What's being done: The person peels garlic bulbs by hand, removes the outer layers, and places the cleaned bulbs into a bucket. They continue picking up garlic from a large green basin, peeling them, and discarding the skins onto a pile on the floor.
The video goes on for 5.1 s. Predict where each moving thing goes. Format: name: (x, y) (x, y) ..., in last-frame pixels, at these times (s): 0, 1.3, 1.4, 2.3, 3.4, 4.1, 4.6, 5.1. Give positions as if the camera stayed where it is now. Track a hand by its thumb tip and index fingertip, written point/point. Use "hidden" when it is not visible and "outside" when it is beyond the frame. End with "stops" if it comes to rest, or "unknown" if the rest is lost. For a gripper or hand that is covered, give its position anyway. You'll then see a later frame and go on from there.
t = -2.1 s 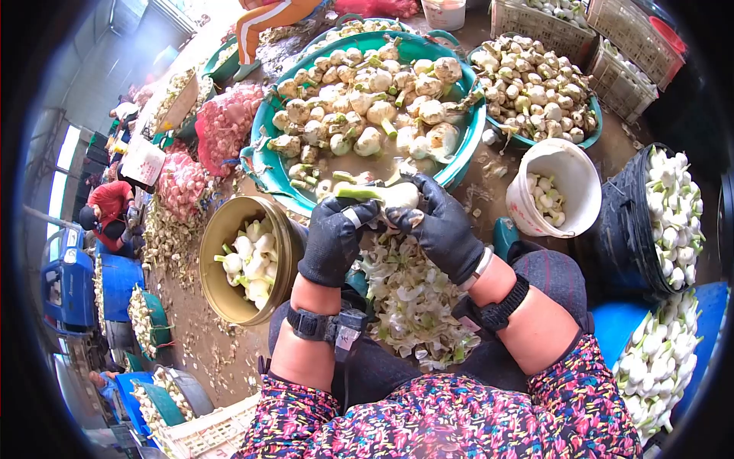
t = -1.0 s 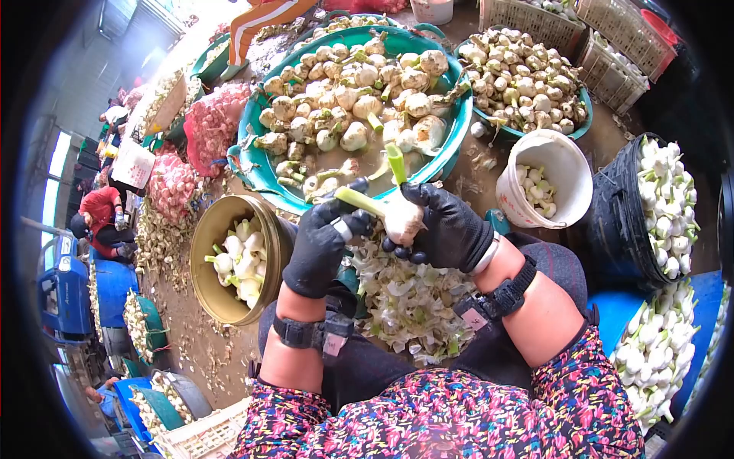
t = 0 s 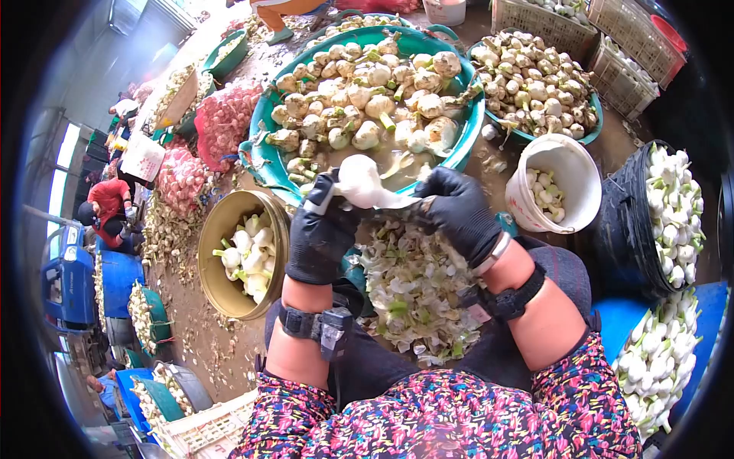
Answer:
garlic bulb with green stem: hidden (388, 195) (389, 197) (402, 213) (396, 217) (392, 223) (382, 207) (289, 188)
left hand: (322, 181)/(340, 170) (367, 205)/(370, 186) (380, 208)/(381, 191) (366, 228)/(379, 208) (374, 228)/(380, 215) (357, 210)/(360, 190) (363, 214)/(372, 193) (277, 202)/(278, 189)
right hand: (411, 204)/(417, 196) (386, 224)/(383, 168) (385, 222)/(386, 172) (406, 202)/(395, 204) (393, 209)/(397, 203) (398, 222)/(389, 224) (405, 196)/(393, 185) (389, 247)/(391, 241)

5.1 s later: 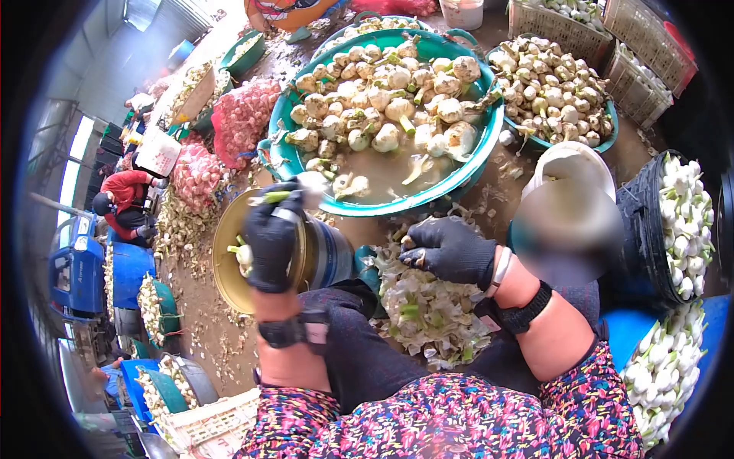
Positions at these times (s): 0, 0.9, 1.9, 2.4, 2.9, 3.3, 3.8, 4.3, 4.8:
garlic bulb with short green stem: hidden (397, 189) (411, 195) (407, 201) (411, 211) (387, 207) (407, 216) (387, 195) (415, 218)
left hand: (297, 201)/(299, 189) (373, 186)/(381, 178) (379, 196)/(390, 186) (384, 209)/(392, 195) (377, 210)/(386, 187) (371, 209)/(380, 194) (389, 209)/(394, 192) (370, 199)/(378, 184) (402, 213)/(406, 195)
right hand: (408, 250)/(410, 244) (410, 219)/(410, 175) (410, 211)/(408, 173) (414, 198)/(403, 182) (419, 194)/(402, 207) (413, 231)/(411, 220) (419, 221)/(418, 202) (428, 250)/(418, 238) (429, 222)/(423, 201)

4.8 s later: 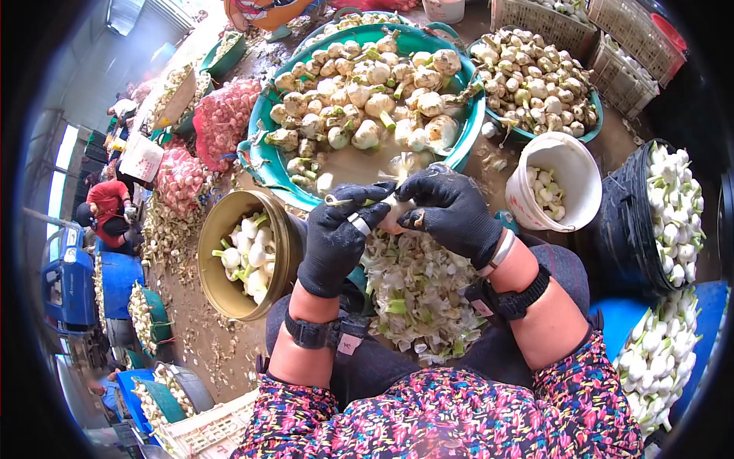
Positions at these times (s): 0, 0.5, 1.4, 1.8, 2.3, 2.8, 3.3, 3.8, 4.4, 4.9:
garlic bulb with short green stem: (396, 215) (373, 196) (397, 196) (373, 190) (360, 185) (331, 203) (344, 194) (356, 201) (354, 200) (365, 224)
small peeling knife: (339, 202) (344, 206) (353, 214) hidden hidden hidden hidden hidden hidden hidden
left hand: (382, 211)/(385, 192) (353, 196)/(357, 182) (398, 222)/(392, 207) (354, 199)/(354, 181) (341, 197)/(345, 178) (340, 220)/(323, 190) (343, 210)/(342, 185) (340, 210)/(348, 185) (346, 201)/(351, 197) (342, 225)/(356, 209)
right hand: (411, 219)/(403, 198) (416, 238)/(417, 233) (413, 194)/(412, 186) (401, 194)/(397, 179) (381, 198)/(375, 185) (361, 206)/(354, 193) (360, 207)/(356, 195) (386, 195)/(380, 190) (376, 219)/(377, 216) (394, 197)/(393, 195)

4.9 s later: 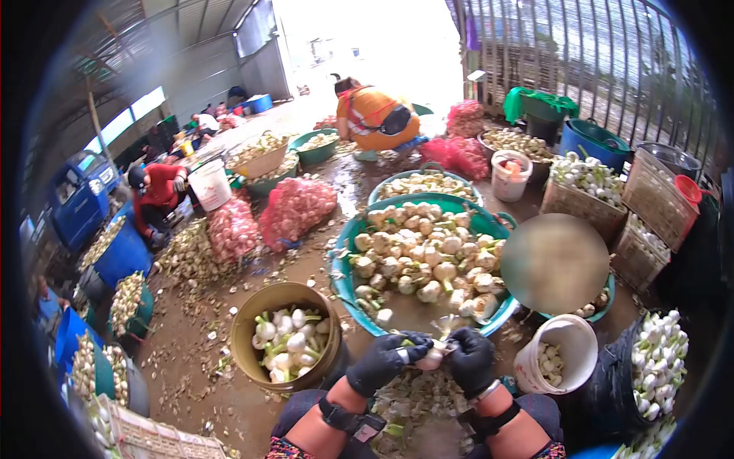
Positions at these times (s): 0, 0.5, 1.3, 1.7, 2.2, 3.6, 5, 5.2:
garlic bulb with short green stem: (430, 355) (421, 345) (423, 344) (428, 344) (320, 323) hidden hidden hidden
garlic bulb with long slender stem: hidden hidden hidden hidden hidden (471, 331) (448, 348) (445, 348)
left hand: (420, 350)/(430, 343) (414, 337)/(421, 331) (409, 336)/(419, 330) (412, 345)/(420, 337) (317, 318)/(327, 308) (428, 345)/(434, 331) (425, 340)/(430, 337) (430, 343)/(437, 331)
right hand: (452, 343)/(451, 341) (431, 351)/(436, 328) (447, 335)/(446, 334) (468, 324)/(470, 319) (452, 379)/(452, 377) (481, 324)/(473, 315) (462, 335)/(442, 340) (459, 329)/(442, 337)

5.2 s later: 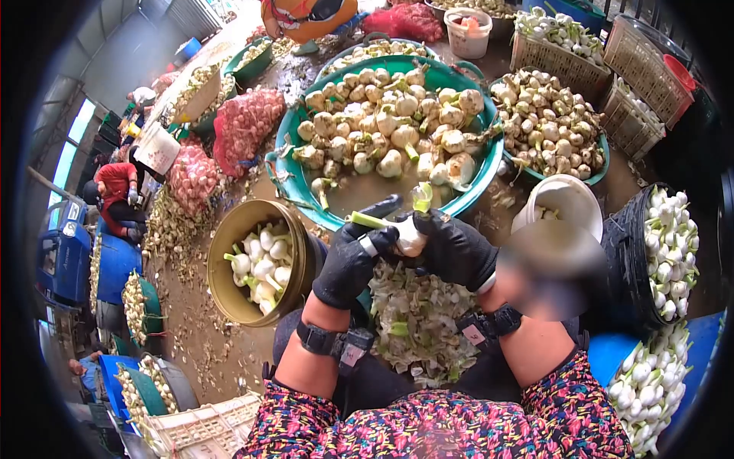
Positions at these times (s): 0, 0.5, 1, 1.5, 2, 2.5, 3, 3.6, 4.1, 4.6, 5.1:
garlic bulb with long slender stem: (408, 235) (384, 232) (313, 215) hidden hidden hidden hidden hidden hidden hidden hidden
brown-skinned garlic bulb with green stem: (320, 186) (320, 186) (320, 186) (333, 183) (377, 195) (411, 223) (414, 219) (410, 283) (411, 240) (410, 230) (406, 239)
left hand: (387, 233)/(395, 214) (363, 239)/(373, 221) (295, 222)/(298, 209) (336, 195)/(335, 182) (346, 197)/(353, 184) (398, 224)/(399, 212) (393, 228)/(398, 218) (400, 245)/(407, 229) (389, 237)/(395, 222) (394, 236)/(396, 214) (402, 240)/(401, 223)
right hand: (419, 208)/(401, 222) (414, 299)/(417, 288) (409, 306)/(394, 299) (401, 285)/(394, 266) (403, 245)/(407, 201) (409, 244)/(412, 193) (410, 235)/(411, 197) (414, 245)/(400, 269) (421, 221)/(419, 222) (424, 241)/(424, 223) (422, 243)/(424, 235)

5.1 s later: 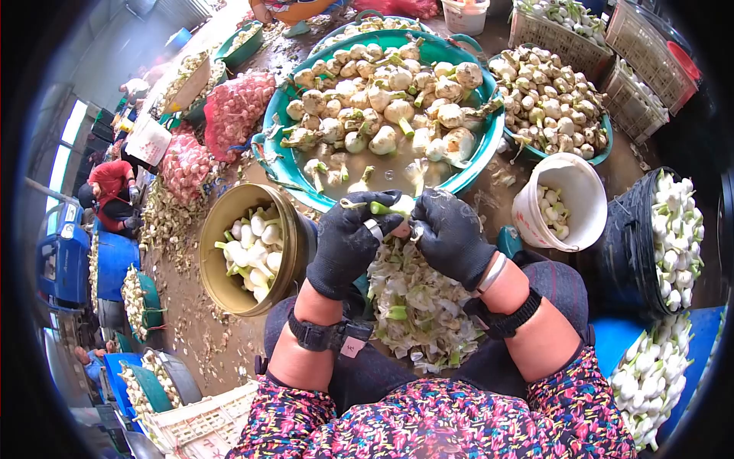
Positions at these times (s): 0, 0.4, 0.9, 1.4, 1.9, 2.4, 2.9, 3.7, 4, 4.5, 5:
brown-skinned garlic bulb with green stem: (400, 220) (397, 213) (406, 227) (371, 202) hidden hidden hidden hidden hidden hidden hidden
tan garlic bulb with short stem: hidden hidden hidden hidden hidden (391, 177) (398, 210) (403, 245) (407, 221) (371, 200) (407, 211)
left hand: (396, 222)/(394, 202) (373, 211)/(379, 196) (402, 225)/(401, 204) (347, 196)/(354, 189) (333, 189)/(335, 170) (376, 177)/(382, 174) (369, 216)/(382, 207) (371, 223)/(383, 206) (368, 219)/(380, 203) (358, 216)/(363, 202) (384, 220)/(390, 198)
right hand: (418, 224)/(420, 216) (422, 218)/(419, 200) (421, 230)/(419, 213) (419, 299)/(412, 293) (404, 268)/(403, 252) (403, 228)/(403, 179) (396, 220)/(393, 187) (398, 216)/(381, 228) (417, 194)/(392, 206) (410, 272)/(400, 259) (402, 235)/(400, 183)

